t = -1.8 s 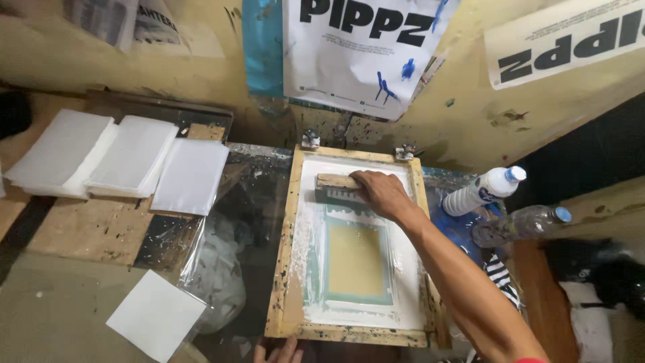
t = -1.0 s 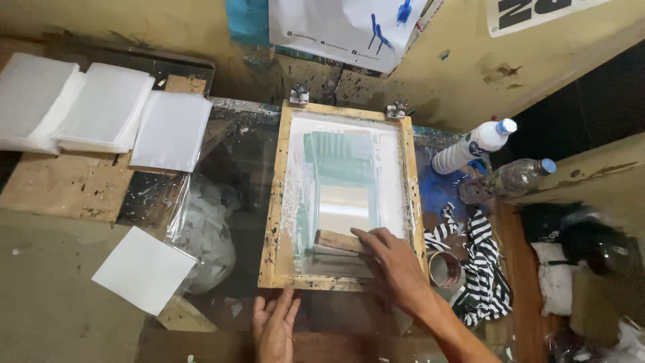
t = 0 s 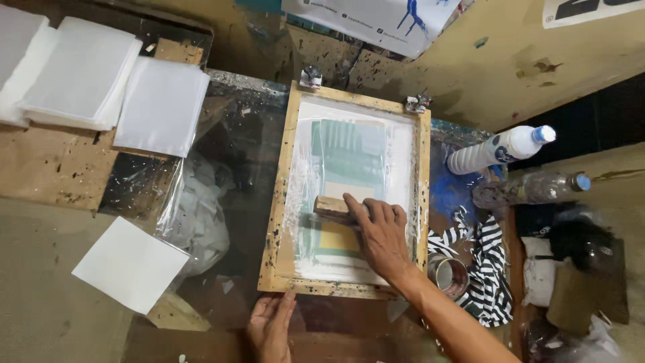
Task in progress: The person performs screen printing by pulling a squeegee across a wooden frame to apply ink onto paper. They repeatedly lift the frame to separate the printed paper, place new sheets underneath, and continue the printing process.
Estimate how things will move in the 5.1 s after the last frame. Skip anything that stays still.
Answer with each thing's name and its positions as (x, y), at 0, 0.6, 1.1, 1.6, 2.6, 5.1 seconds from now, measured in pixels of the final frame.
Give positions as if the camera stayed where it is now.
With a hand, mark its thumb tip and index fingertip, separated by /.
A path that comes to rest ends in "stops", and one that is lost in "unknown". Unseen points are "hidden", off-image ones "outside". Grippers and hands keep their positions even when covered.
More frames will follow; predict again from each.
wooden squeegee: (346, 211) (348, 194) (344, 214) (348, 154) (586, 34) (507, 137)
wooden screen printing frame: (349, 190) (351, 188) (350, 187) (351, 188) (461, 109) (377, 146)
white printed sheet: hidden hidden hidden hidden (341, 213) outside
left hand: (289, 299)/(282, 301) (292, 298)/(279, 309) (292, 300)/(286, 296) (290, 302)/(277, 303) (330, 178)/(331, 168) (28, 354)/outside
right hand: (365, 235)/(349, 202) (359, 216)/(354, 186) (360, 238)/(347, 207) (362, 177)/(352, 146) (552, 81)/outside (494, 154)/(527, 106)

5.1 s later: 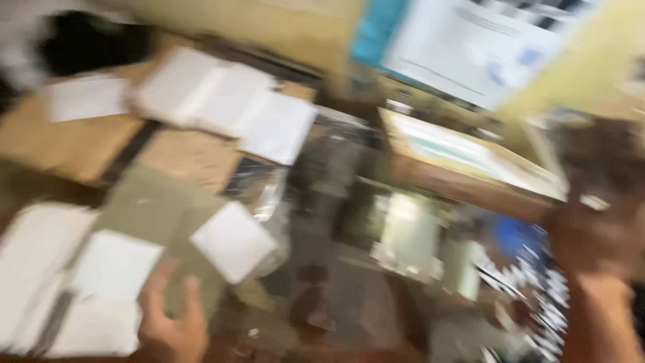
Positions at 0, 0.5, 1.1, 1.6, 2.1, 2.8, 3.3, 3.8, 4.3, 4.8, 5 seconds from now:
wooden squeegee: (590, 161) (620, 123) (619, 128) (513, 252) (442, 174) (425, 231) (421, 268) (413, 269) (423, 185) (412, 245) (408, 257)
wooden screen printing frame: (474, 163) (525, 163) (539, 162) (479, 194) (413, 227) (424, 214) (425, 211) (420, 213) stops
left hand: (187, 282)/(173, 272) (404, 260)/(403, 229) (402, 258)/(404, 231) (385, 345)/(348, 295) (347, 338)/(334, 322) (375, 336)/(360, 328) (379, 330)/(358, 327) (378, 329)/(363, 324) (381, 330)/(358, 327) (370, 313)/(366, 309) (369, 310)/(364, 309)
right hand: (578, 174)/(607, 138) (592, 158)/outside (596, 159)/outside (507, 272)/(554, 252) (449, 198)/(451, 162) (439, 253)/(427, 220) (447, 299)/(425, 256) (440, 301)/(418, 260) (434, 202)/(428, 176) (422, 267)/(417, 235) (426, 278)/(411, 247)

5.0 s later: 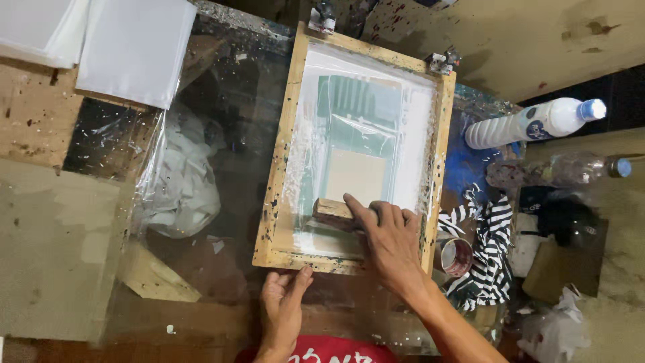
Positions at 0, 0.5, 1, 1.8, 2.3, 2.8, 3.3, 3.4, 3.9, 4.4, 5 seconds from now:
wooden squeegee: (348, 215) (350, 176) (364, 136) (348, 202) (359, 119) (517, 169) outside outside outside outside outside
wooden screen printing frame: (360, 151) (361, 146) (358, 151) (359, 151) (360, 150) (409, 138) (492, 82) (501, 83) (578, 91) (576, 109) (531, 122)
white printed sheet: hidden hidden hidden hidden hidden hidden (356, 183) (355, 183) (352, 183) (370, 190) (206, 221)
left hand: (307, 276)/(302, 272) (308, 275)/(305, 272) (308, 275)/(303, 272) (310, 275)/(303, 270) (312, 286)/(296, 283) (347, 295)/(346, 262) (337, 143)/(339, 130) (339, 142)/(343, 132) (341, 135)/(331, 112) (356, 156)/(355, 154) (159, 177)/(163, 175)
right hand: (369, 237)/(351, 203) (365, 201)/(354, 166) (371, 165)/(375, 126) (375, 227)/(353, 192) (375, 149)/(365, 106) (504, 205)/(599, 161) outside outside outside outside outside

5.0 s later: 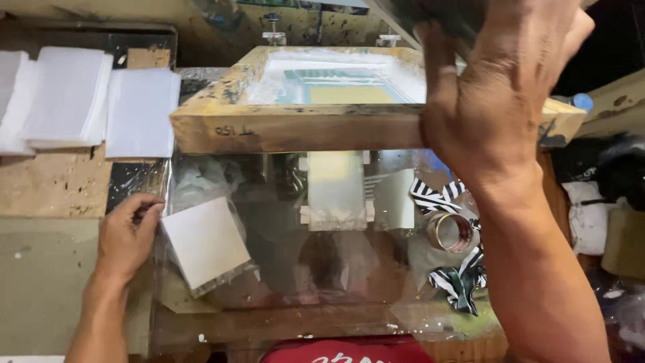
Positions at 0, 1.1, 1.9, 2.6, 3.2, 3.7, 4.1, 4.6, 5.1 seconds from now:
wooden squeegee: (443, 25) (446, 57) (448, 65) (443, 61) (403, 130) (349, 135) (322, 92) (329, 205) (332, 207)
wooden screen printing frame: (358, 96) (332, 113) (348, 113) (353, 111) (340, 129) (338, 164) (337, 162) (335, 157) (331, 158)
white printed sheet: (207, 243) (170, 232) hidden hidden hidden hidden hidden hidden hidden
left hand: (159, 213)/(163, 210) (330, 263)/(312, 239) (330, 257)/(314, 234) (333, 260)/(311, 235) (330, 262)/(307, 240) (313, 307)/(295, 303) (317, 305)/(297, 300) (310, 300)/(295, 300) (303, 279)/(302, 276)
right hand: (434, 38)/outside (438, 75)/(509, 21) (433, 84)/(527, 40) (425, 77)/(513, 16) (413, 150)/(466, 108) (366, 159)/(360, 115) (342, 114)/(319, 79) (362, 226)/(329, 192) (354, 233)/(336, 192)

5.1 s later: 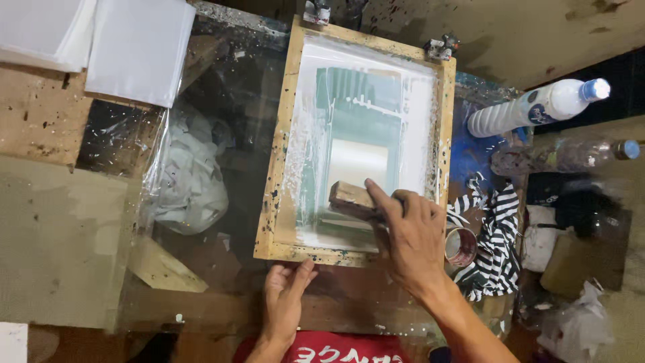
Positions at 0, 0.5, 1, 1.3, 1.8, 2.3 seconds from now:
wooden squeegee: (362, 203) (343, 206) (354, 136) (357, 109) (603, 70) (639, 28)
wooden screen printing frame: (360, 146) (358, 145) (360, 142) (359, 146) (424, 96) (437, 49)
white printed sheet: (358, 203) (358, 203) (358, 203) (358, 203) (358, 203) (351, 180)
left hand: (308, 269)/(306, 266) (307, 267)/(303, 262) (309, 267)/(304, 257) (309, 268)/(302, 268) (341, 196)/(336, 185) (337, 134)/(325, 113)
right hand: (379, 234)/(373, 188) (367, 225)/(346, 196) (368, 163)/(358, 124) (373, 142)/(364, 99) (571, 117)/outside (638, 85)/outside

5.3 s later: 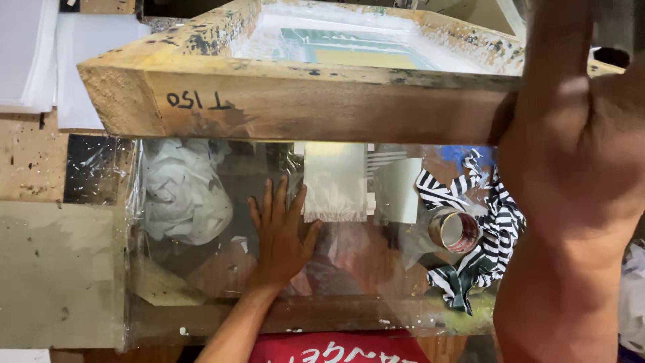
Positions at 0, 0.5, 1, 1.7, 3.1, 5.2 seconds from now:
wooden squeegee: (574, 25) (565, 38) (534, 30) (347, 58) (324, 218) outside
wooden screen printing frame: (358, 61) (359, 77) (358, 100) (348, 150) (335, 142) (345, 30)
left hand: (320, 227)/(306, 193) (315, 226)/(307, 193) (316, 235)/(281, 199) (283, 277)/(299, 272) (298, 271)/(294, 261) (310, 128)/(302, 106)
right hand: (569, 92)/outside (545, 23)/outside (497, 103)/outside (366, 85)/(360, 33) (352, 241)/(328, 202) outside

